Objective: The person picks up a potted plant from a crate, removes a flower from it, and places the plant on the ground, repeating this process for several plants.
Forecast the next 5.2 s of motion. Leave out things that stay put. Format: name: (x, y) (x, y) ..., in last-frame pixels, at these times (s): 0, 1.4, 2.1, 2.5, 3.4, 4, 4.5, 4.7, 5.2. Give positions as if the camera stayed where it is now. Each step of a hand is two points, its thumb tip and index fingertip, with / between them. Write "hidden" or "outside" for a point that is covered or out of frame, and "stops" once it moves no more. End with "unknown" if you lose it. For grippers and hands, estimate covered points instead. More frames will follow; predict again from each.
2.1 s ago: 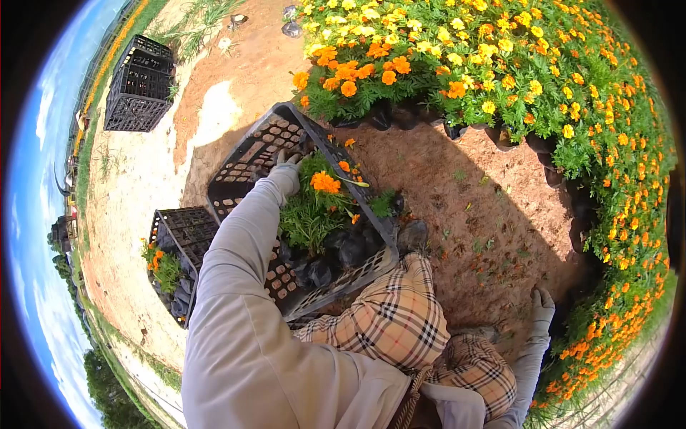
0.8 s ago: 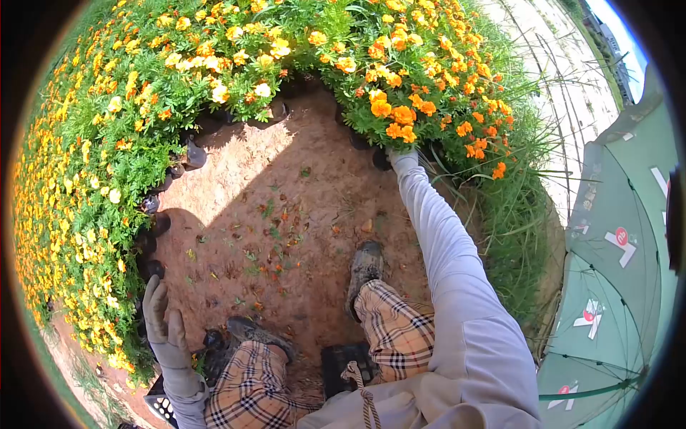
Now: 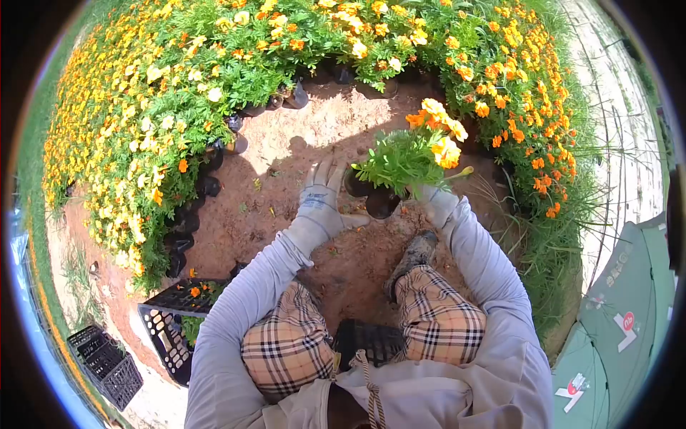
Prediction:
bunch of potted orange marigolds: (405, 163) (268, 210) (211, 342) (218, 339) (206, 337) (192, 334) stops
bunch of potted orange marigolds: hidden hidden hidden hidden (491, 118) (339, 217) (248, 241) (241, 240) (242, 228)
left hand: (358, 212)/(342, 166) (298, 242)/(308, 221) (219, 366)/(212, 363) (229, 351)/(222, 349) (292, 215)/(292, 205) (334, 214)/(328, 179) (290, 232)/(302, 219) (280, 227)/(293, 219) (283, 231)/(287, 216)
right hand: (399, 165)/(393, 156) (314, 158)/(318, 149) (353, 196)/(347, 188) (394, 194)/(397, 185) (485, 126)/(494, 123) (348, 205)/(336, 194) (292, 212)/(284, 192) (301, 203)/(292, 189) (299, 225)/(289, 212)

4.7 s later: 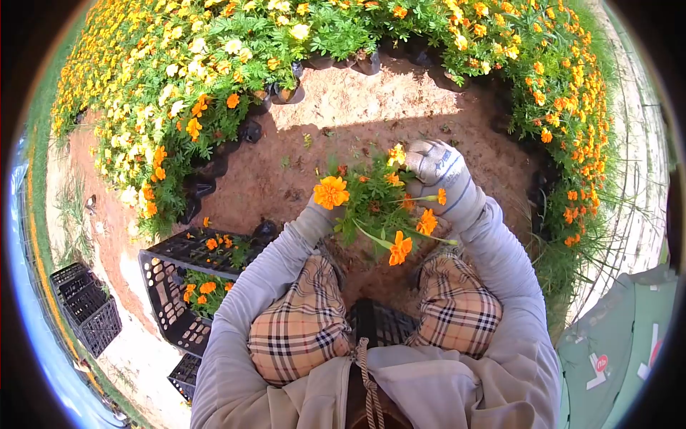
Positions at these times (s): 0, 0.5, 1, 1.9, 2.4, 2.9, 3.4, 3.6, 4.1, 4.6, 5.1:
bunch of potted orange marigolds: (370, 202) (363, 187) (373, 199) (223, 292) hidden hidden hidden hidden (208, 308) stops
bunch of potted orange marigolds: (563, 210) (563, 210) (563, 210) (563, 210) (563, 210) (560, 207) (549, 203) (525, 180) (351, 180) (362, 207) (311, 144)
left hand: (344, 191)/(357, 186) (343, 196)/(349, 181) (352, 194)/(362, 175) (253, 265)/(259, 262) (214, 233)/(213, 233) (313, 169)/(312, 167) (395, 181)/(395, 172) (438, 205)/(446, 166) (371, 191)/(375, 176) (368, 185)/(376, 183) (337, 168)/(340, 170)
right hand: (405, 174)/(400, 157) (398, 197)/(394, 180) (388, 189)/(390, 170) (448, 175)/(443, 167) (541, 223)/(541, 224) (546, 206)/(551, 209) (536, 205)/(546, 202) (504, 192)/(508, 177) (430, 220)/(426, 198) (402, 212)/(385, 180) (501, 133)/(502, 109)

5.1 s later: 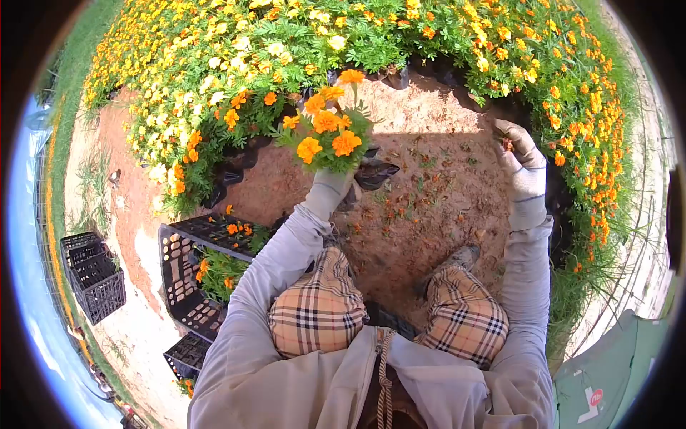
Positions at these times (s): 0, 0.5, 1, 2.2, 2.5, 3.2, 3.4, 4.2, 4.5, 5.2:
bunch of potted orange marigolds: (338, 142) (152, 295) (234, 275) hidden hidden hidden hidden (216, 293) stops
bunch of potted orange marigolds: hidden hidden hidden (574, 242) (574, 244) (568, 208) (570, 206) (445, 187) (436, 217) (448, 206)
left hand: (358, 167)/(361, 170) (183, 267)/(198, 261) (256, 278)/(251, 287) (377, 177)/(373, 168) (380, 171)/(380, 162) (400, 187)/(400, 177) (413, 190)/(404, 177) (449, 213)/(437, 164) (422, 186)/(428, 154) (410, 175)/(407, 142)
right hand: (502, 144)/(504, 123) (454, 187)/(451, 169) (474, 203)/(474, 191) (561, 237)/(565, 247) (566, 248)/(563, 254) (565, 200)/(565, 204) (564, 203)/(564, 203) (433, 202)/(431, 157) (460, 215)/(427, 172) (477, 239)/(510, 192)

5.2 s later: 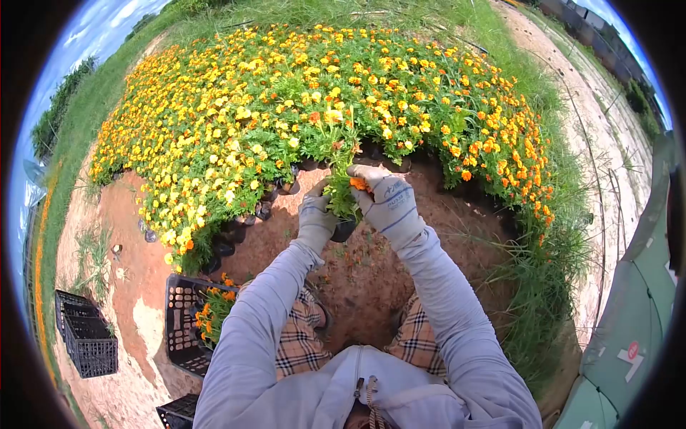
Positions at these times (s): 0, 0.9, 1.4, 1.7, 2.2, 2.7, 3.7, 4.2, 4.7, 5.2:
bunch of potted orange marigolds: (345, 191) (371, 208) (360, 200) (356, 194) (357, 197) (359, 200) (373, 223) (367, 213) (169, 275) (225, 334)
left hand: (340, 203)/(335, 185) (342, 222)/(351, 205) (337, 217)/(341, 202) (332, 218)/(336, 202) (330, 221)/(335, 203) (331, 220)/(335, 203) (335, 229)/(347, 216) (327, 224)/(335, 207) (170, 292)/(166, 287) (235, 361)/(228, 359)
right hand: (355, 192)/(357, 164) (393, 166)/(398, 150) (378, 198)/(384, 178) (413, 160)/(418, 156) (416, 168)/(414, 160) (416, 165)/(415, 158) (389, 170)/(392, 158) (388, 162)/(396, 155) (398, 150)/(396, 144) (335, 191)/(334, 188)

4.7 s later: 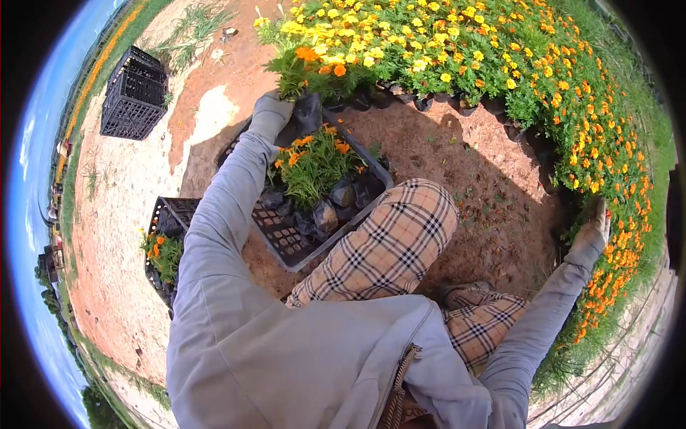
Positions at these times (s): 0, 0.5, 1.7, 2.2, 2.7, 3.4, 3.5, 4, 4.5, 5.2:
bunch of potted orange marigolds: (300, 84) (301, 177) (297, 157) (297, 157) (297, 157) (297, 157) (297, 157) (297, 157) hidden hidden
bunch of potted orange marigolds: hidden hidden (390, 66) (402, 69) (396, 85) (414, 101) (410, 100) (356, 70) (277, 139) (303, 142)
left hand: (294, 101)/(290, 92) (290, 210)/(283, 202) (350, 119)/(341, 95) (402, 110)/(399, 105) (409, 122)/(406, 112) (407, 122)/(404, 113) (404, 123)/(401, 114) (384, 92)/(384, 91) (262, 161)/(259, 150) (280, 142)/(277, 126)
right hand: (601, 206)/(601, 199) (544, 174)/(542, 170) (431, 106)/(438, 104) (410, 80)/(409, 81) (410, 99)/(415, 89) (457, 85)/(454, 85) (486, 88)/(485, 86) (488, 101)/(488, 99) (486, 150)/(486, 149) (477, 111)/(484, 111)

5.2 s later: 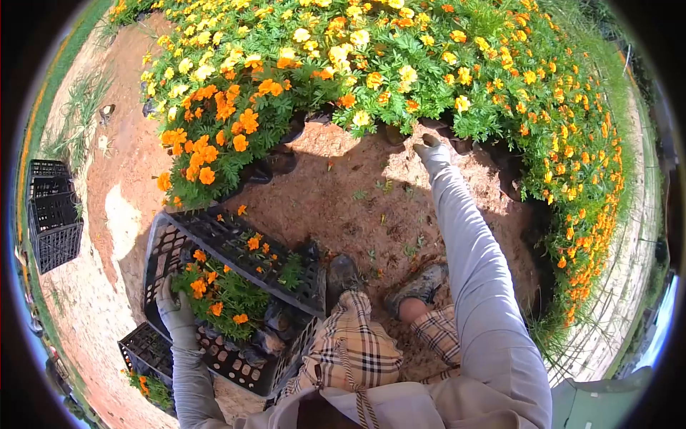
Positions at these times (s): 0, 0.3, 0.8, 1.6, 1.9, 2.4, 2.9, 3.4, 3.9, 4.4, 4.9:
bunch of potted orange marigolds: (394, 107) (394, 107) (366, 93) (385, 174) (367, 152) (143, 308) (177, 322) (237, 302) stops
left hand: (185, 293)/(173, 276) (274, 250)/(270, 230) (277, 243)/(274, 228) (395, 216)/(393, 193) (400, 190)/(404, 173) (156, 305)/(180, 283) (184, 321)/(202, 309) (178, 285)/(179, 272) (232, 292)/(220, 263) (258, 292)/(243, 268) (261, 289)/(252, 267)
right hand: (412, 143)/(421, 135) (403, 104)/(398, 102) (375, 87)/(371, 90) (410, 202)/(408, 185) (412, 191)/(413, 140) (463, 234)/(456, 216) (438, 243)/(432, 228) (449, 246)/(444, 234) (433, 241)/(428, 231) (458, 148)/(477, 142) (462, 118)/(463, 115)

